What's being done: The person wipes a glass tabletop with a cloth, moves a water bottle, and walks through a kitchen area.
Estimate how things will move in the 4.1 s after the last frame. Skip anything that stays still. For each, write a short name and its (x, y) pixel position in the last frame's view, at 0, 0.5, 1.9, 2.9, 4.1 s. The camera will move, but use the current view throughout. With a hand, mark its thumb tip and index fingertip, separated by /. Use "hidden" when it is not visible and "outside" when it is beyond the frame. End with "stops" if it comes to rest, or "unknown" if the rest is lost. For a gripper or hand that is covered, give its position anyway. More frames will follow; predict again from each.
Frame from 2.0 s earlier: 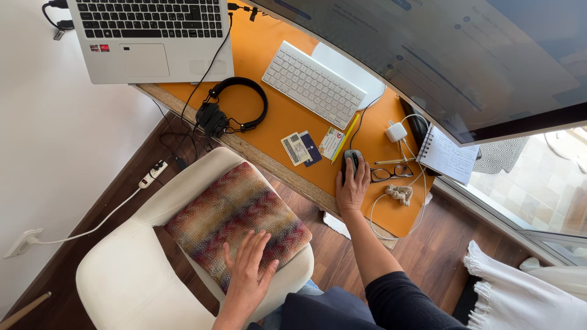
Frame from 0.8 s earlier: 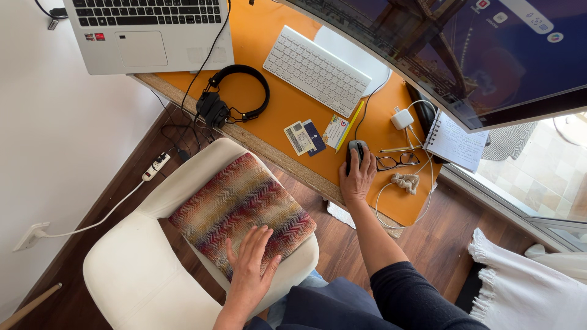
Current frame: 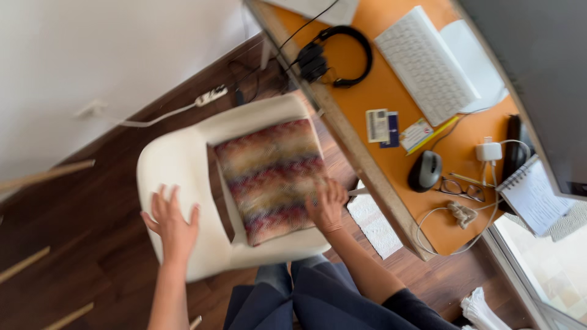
white chair with patterned cushion: (234, 188) (229, 193) (263, 220) (240, 225) (136, 266)
left hand: (198, 207)/(177, 187) (171, 223)/(143, 208) (189, 240)/(192, 233) (225, 231)/(232, 233) (164, 312)/(155, 307)
right hand: (307, 196)/(317, 180) (261, 267)/(258, 252) (236, 302)/(245, 282) (278, 307)/(277, 291) (175, 229)/(167, 237)

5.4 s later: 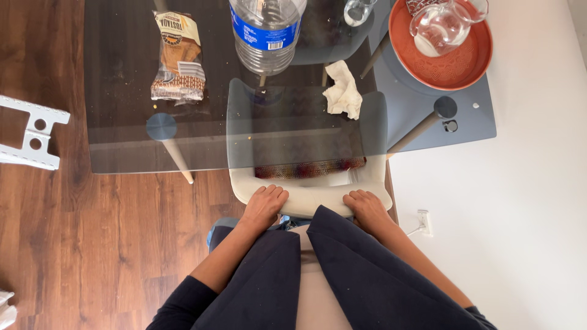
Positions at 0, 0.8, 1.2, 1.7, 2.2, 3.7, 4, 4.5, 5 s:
white wiping cloth: (342, 90) (342, 90) (342, 90) (399, 100) (346, 120) (313, 113) (219, 99) (287, 114) (180, 119)
left hand: (275, 205)/(281, 200) (285, 213)/(288, 208) (284, 224)/(291, 206) (286, 181)/(281, 169) (224, 188)/(231, 188) (205, 13)/(195, 3) (159, 36)/(144, 7) (30, 86)/(52, 92) (93, 86)/(117, 113)
right hand: (357, 213)/(350, 205) (359, 220)/(349, 211) (335, 94)/(349, 71) (400, 101)/(407, 84) (341, 118)/(345, 100) (303, 103)/(307, 86) (211, 101)/(206, 78) (273, 111)/(274, 96) (163, 116)/(169, 95)

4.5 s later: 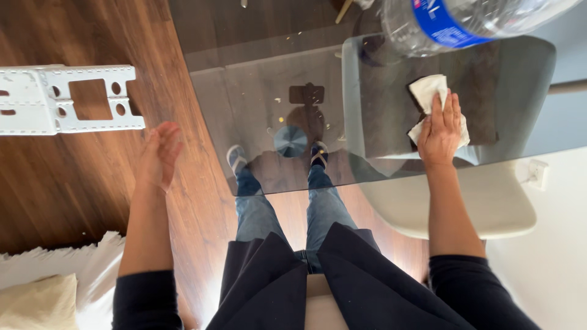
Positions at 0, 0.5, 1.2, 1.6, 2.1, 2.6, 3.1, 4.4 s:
white wiping cloth: (436, 110) (297, 123) (310, 132) (220, 120) (323, 152) (202, 126) (391, 111) (272, 46)
left hand: (155, 129)/(171, 125) (198, 97)/(230, 125) (209, 95)/(231, 127) (214, 101)/(234, 120) (211, 102)/(230, 135) (214, 110)/(229, 134) (198, 91)/(220, 122) (180, 70)/(206, 90)
right hand: (427, 117)/(430, 97) (288, 133)/(294, 109) (307, 133)/(311, 119) (215, 122)/(203, 104) (320, 150)/(317, 144) (204, 144)/(200, 126) (374, 116)/(388, 109) (274, 61)/(270, 36)

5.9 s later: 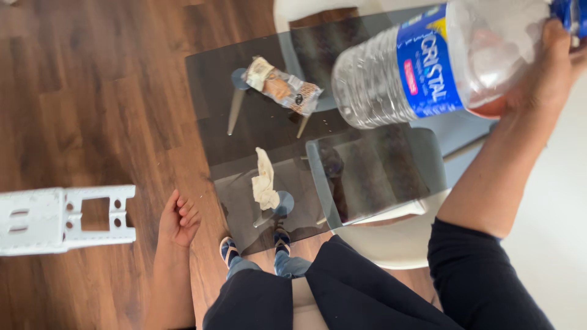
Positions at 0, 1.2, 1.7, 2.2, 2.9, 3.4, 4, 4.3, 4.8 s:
large clear water bottle with blue label: (445, 62) (197, 127) (128, 106) outside outside outside outside outside outside
left hand: (175, 191)/(178, 205) outside outside outside outside outside outside outside outside
right hand: (553, 26)/(568, 12) (123, 151)/(133, 109) outside outside outside outside outside outside outside

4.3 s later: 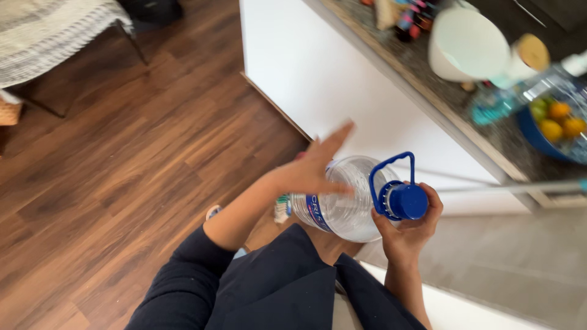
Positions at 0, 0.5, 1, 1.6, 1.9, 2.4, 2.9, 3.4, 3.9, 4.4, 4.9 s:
large clear water bottle with blue label: (353, 197) (155, 62) outside outside outside outside outside outside outside outside outside
left hand: (350, 195)/(351, 125) (191, 98)/(179, 39) outside outside outside outside outside outside outside outside outside
right hand: (373, 208)/(422, 184) (187, 92)/(210, 44) outside outside outside outside outside outside outside outside outside

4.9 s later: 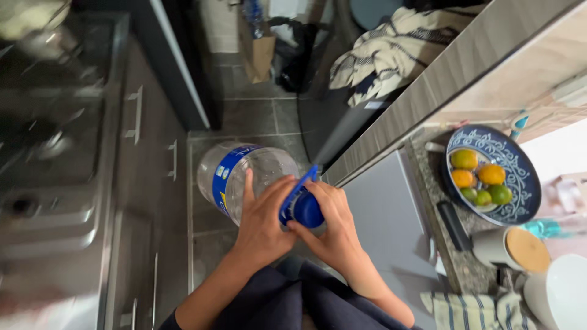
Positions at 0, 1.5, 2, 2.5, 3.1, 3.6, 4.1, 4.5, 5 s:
large clear water bottle with blue label: (255, 185) outside outside outside outside outside outside hidden hidden
left hand: (300, 219)/(293, 181) outside outside outside outside outside outside (366, 89)/(366, 94) (356, 298)/(362, 307)
right hand: (290, 225)/(308, 184) outside outside outside outside outside outside (371, 102)/(374, 100) (366, 296)/(377, 310)

